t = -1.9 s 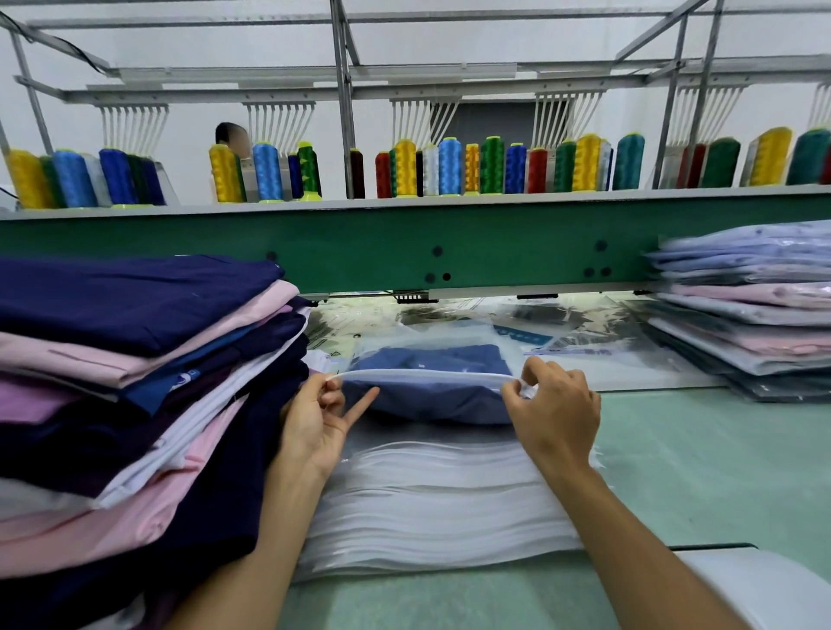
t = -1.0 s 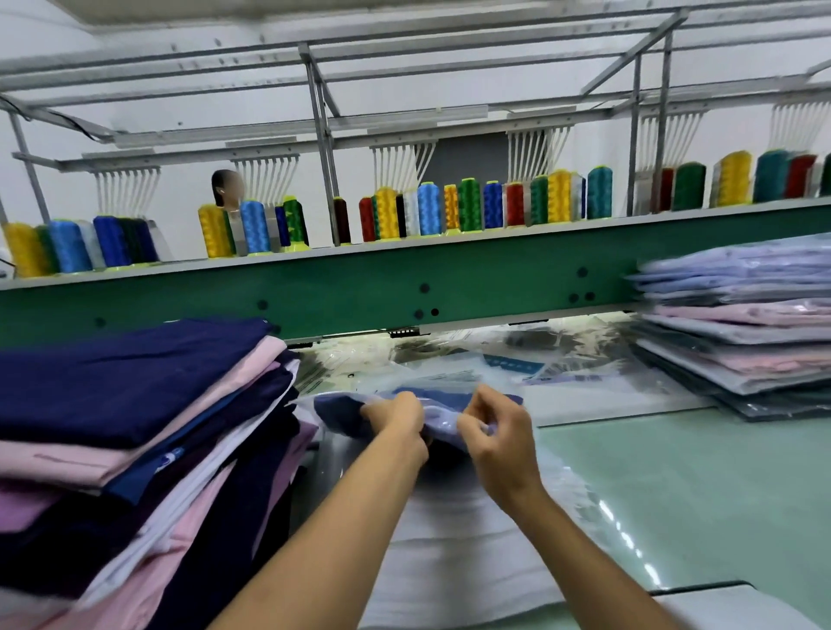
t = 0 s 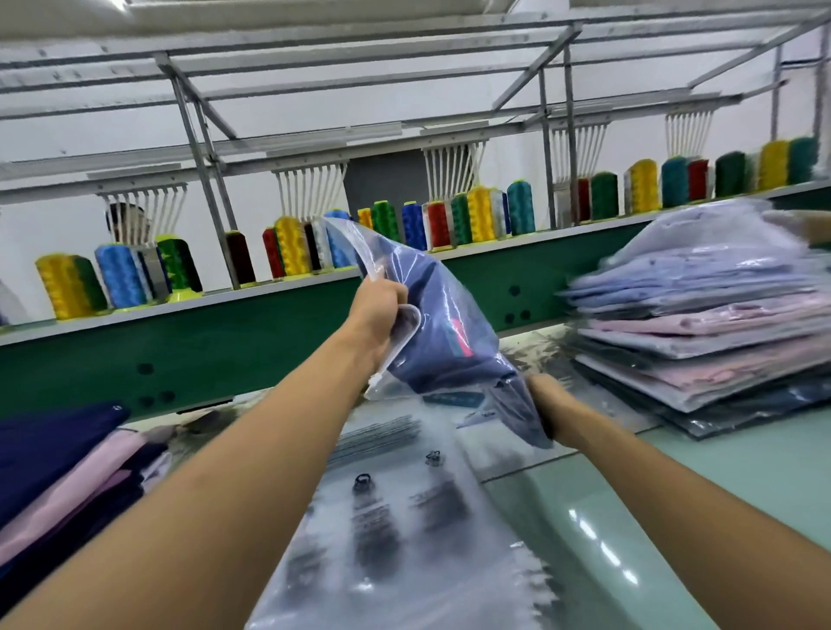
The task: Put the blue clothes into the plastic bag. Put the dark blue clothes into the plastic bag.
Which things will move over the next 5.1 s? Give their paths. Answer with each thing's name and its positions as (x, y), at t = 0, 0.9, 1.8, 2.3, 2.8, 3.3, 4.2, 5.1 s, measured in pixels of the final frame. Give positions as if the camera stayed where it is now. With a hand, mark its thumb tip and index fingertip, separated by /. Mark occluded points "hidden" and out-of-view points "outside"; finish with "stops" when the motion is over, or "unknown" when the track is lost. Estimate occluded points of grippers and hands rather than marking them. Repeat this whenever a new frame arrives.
blue garment in clear plastic bag: (448, 338) (542, 424) stops
clear plastic zip bag: (383, 500) (383, 500) (383, 500) (383, 500) (383, 500) (301, 544) (307, 551) (310, 554)
left hand: (399, 320)/(398, 280) (453, 433)/(441, 423) (523, 434)/(496, 416) (444, 453)/(417, 431) (401, 585)/(347, 533) (329, 558)/(319, 579) (332, 574)/(330, 553) (287, 582)/(302, 576)
right hand: (500, 389)/(496, 394) (516, 412)/(519, 390) (523, 413)/(521, 393) (463, 428)/(450, 418) (404, 537)/(388, 533) (424, 525)/(433, 506) (439, 527)/(431, 504) (448, 505)/(450, 500)

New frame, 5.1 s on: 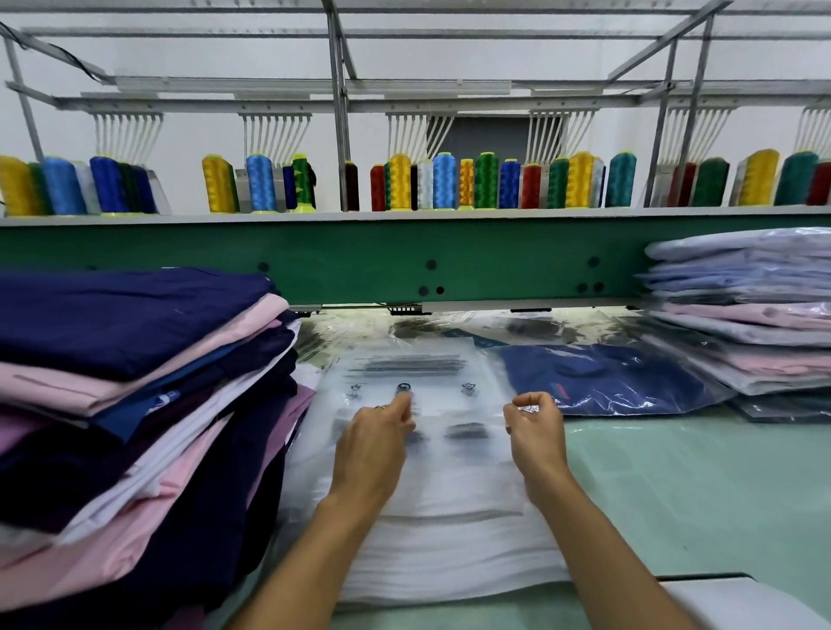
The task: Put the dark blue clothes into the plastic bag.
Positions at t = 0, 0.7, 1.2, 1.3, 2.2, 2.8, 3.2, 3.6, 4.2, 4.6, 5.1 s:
dark blue folded garment: (117, 316) (117, 316) (117, 316) (117, 316) (117, 316) (117, 316) (117, 316) (117, 316) (117, 316) (176, 324) (135, 320)
clear plastic zip bag: (415, 400) (415, 402) (412, 403) (408, 403) (409, 401) (408, 399) (408, 398) (403, 402) (349, 391) stops
left hand: (382, 428)/(397, 424) (315, 425)/(317, 409) (393, 437)/(355, 439) (402, 436)/(364, 443) (336, 419)/(357, 416) (336, 436)/(347, 370) (339, 435)/(353, 401) (381, 449)/(390, 436) (336, 340)/(338, 320) (128, 293)/(103, 282) outside
right hand: (513, 409)/(516, 405) (545, 420)/(547, 413) (519, 423)/(514, 416) (510, 427)/(503, 419) (499, 427)/(464, 427) (507, 430)/(490, 372) (508, 430)/(492, 409) (478, 440)/(458, 430) (341, 354)/(328, 337) (181, 295)/(203, 301) (165, 279)/(176, 268)

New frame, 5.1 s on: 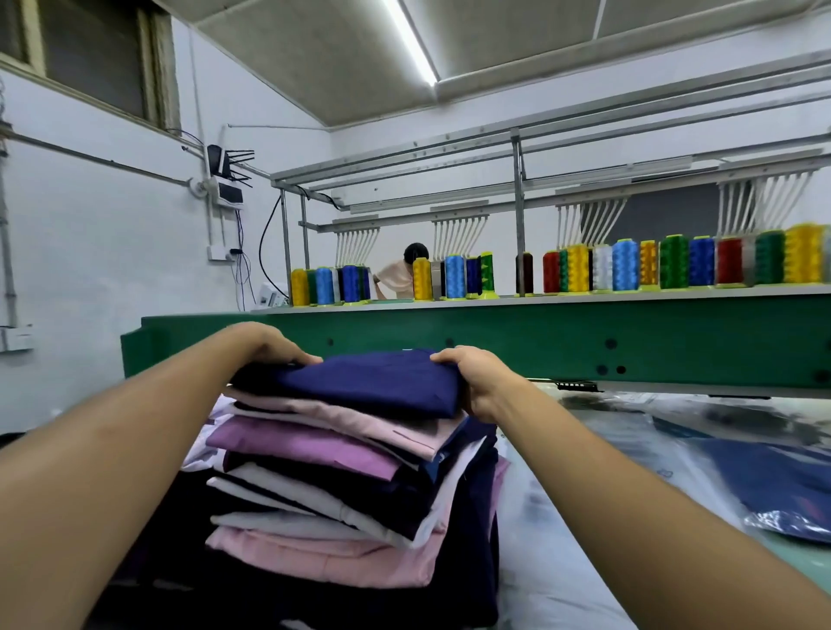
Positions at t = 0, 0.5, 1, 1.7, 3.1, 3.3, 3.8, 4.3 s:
dark blue folded garment: (357, 382) (399, 382) (404, 395) (559, 406) (727, 523) (723, 535) (720, 568) (744, 569)
clear plastic zip bag: (610, 468) (610, 468) (610, 468) (610, 468) (615, 463) (630, 477) (626, 431) (636, 442)
left hand: (321, 365)/(280, 376) (424, 330)/(406, 326) (427, 352)/(396, 353) (541, 383)/(530, 318) (566, 473)/(564, 479) (558, 453)/(564, 458) (573, 411)/(568, 421) (608, 442)/(601, 440)
right hand: (428, 365)/(437, 358) (445, 328)/(426, 353) (427, 357)/(422, 362) (549, 363)/(543, 358) (712, 474)/(654, 447) (709, 493)/(635, 461) (704, 511)/(616, 474) (708, 490)/(642, 455)

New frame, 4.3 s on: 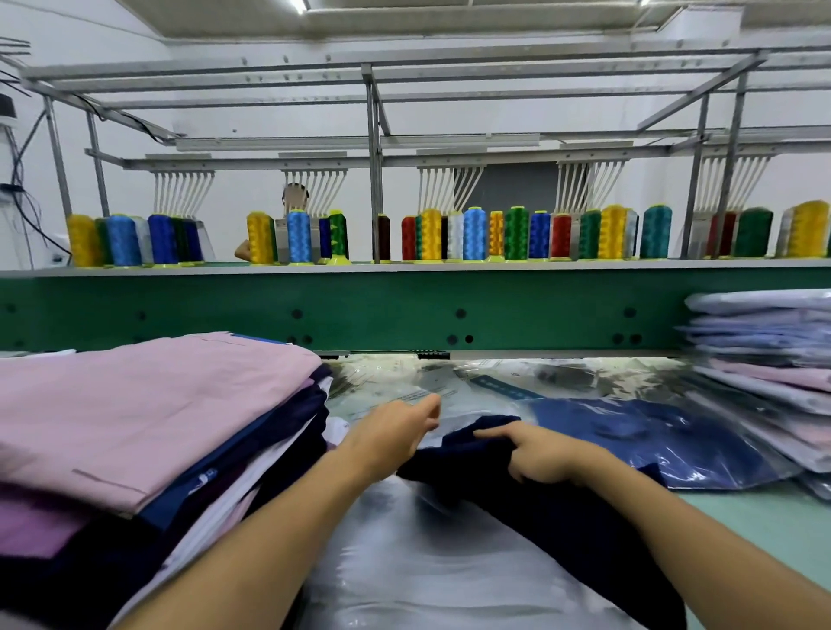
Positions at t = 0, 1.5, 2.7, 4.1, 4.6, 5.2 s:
dark blue folded garment: (552, 513) (466, 483) (436, 467) (444, 481) (447, 491) (451, 496)
clear plastic zip bag: (441, 435) (443, 443) (435, 469) (446, 489) (449, 500) (452, 494)
left hand: (437, 421)/(431, 419) (465, 434)/(459, 429) (402, 516)/(389, 515) (359, 527)/(379, 516) (349, 551)/(359, 563) (413, 449)/(410, 429)
right hand: (522, 460)/(470, 429) (481, 458)/(464, 457) (525, 540)/(529, 526) (546, 546)/(544, 545) (557, 560)/(543, 573) (479, 436)/(483, 428)

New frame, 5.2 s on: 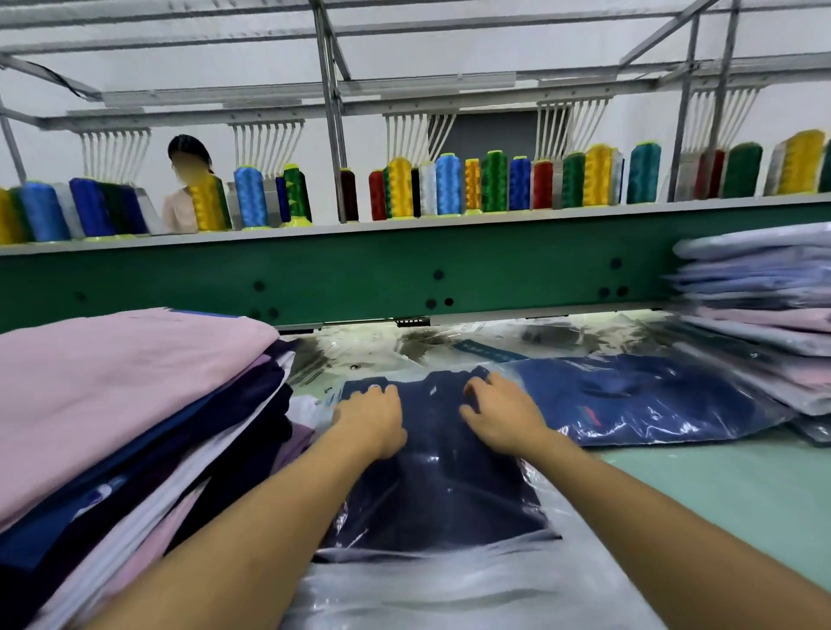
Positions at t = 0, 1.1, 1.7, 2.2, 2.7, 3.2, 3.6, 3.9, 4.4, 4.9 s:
dark blue folded garment: (435, 468) (437, 469) (429, 459) (424, 457) (428, 457) (439, 460) (439, 460) (436, 459) (424, 445) (433, 442)
clear plastic zip bag: (435, 468) (437, 469) (429, 459) (424, 457) (428, 457) (439, 460) (439, 460) (436, 459) (424, 445) (433, 442)
left hand: (391, 422)/(387, 401) (394, 411)/(365, 388) (403, 488)/(370, 462) (363, 482)/(338, 459) (364, 477)/(373, 492) (387, 482)/(371, 487) (384, 471)/(351, 491) (362, 459)/(325, 477) (327, 448)/(299, 472) (321, 450)/(303, 468)
right hand: (462, 403)/(466, 394) (472, 396)/(487, 371) (429, 519)/(432, 466) (479, 501)/(474, 460) (437, 486)/(432, 462) (399, 502)/(385, 482) (377, 495)/(390, 499) (386, 489)/(402, 493) (426, 481)/(442, 482) (512, 445)/(522, 444)

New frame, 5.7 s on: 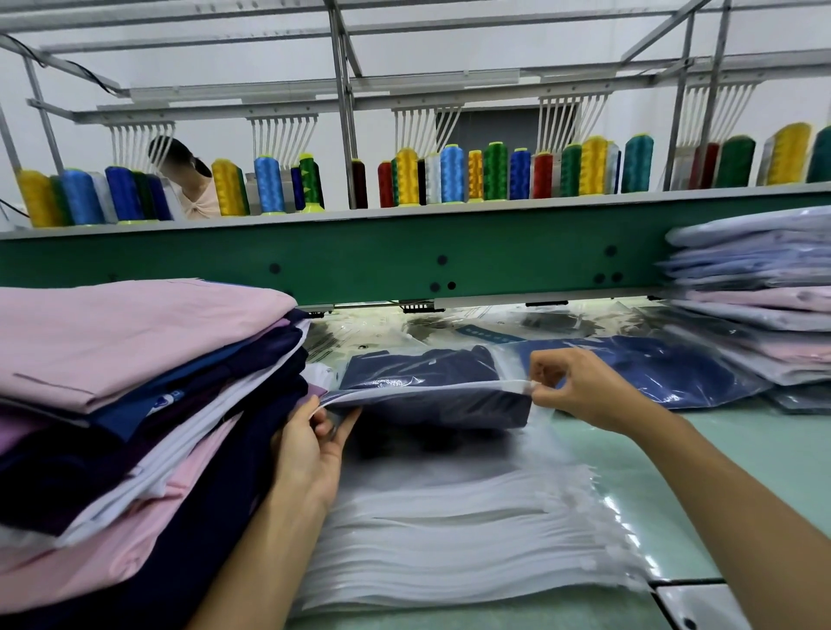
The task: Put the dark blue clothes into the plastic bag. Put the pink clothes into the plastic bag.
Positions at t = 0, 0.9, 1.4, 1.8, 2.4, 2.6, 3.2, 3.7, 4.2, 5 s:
dark blue folded garment: (431, 388) (425, 380) (436, 310) (467, 276) (520, 249) (542, 288) (599, 371) (606, 368) (606, 368) (611, 354)
clear plastic zip bag: (431, 388) (434, 380) (436, 310) (467, 276) (519, 255) (541, 291) (598, 374) (606, 368) (606, 368) (611, 354)
left hand: (325, 401)/(321, 403) (405, 378)/(378, 370) (391, 268)/(402, 249) (413, 225)/(418, 202) (466, 205)/(468, 185) (481, 258)/(485, 242) (520, 349)/(512, 330) (590, 352)/(554, 335) (580, 348)/(557, 335) (464, 419)/(432, 391)
right hand: (530, 392)/(548, 393) (481, 399)/(483, 402) (486, 349)/(493, 363) (459, 340)/(462, 367) (541, 312)/(534, 319) (589, 315)/(600, 309) (664, 353)/(662, 336) (611, 343)/(618, 332) (612, 344)/(613, 333) (483, 409)/(488, 408)

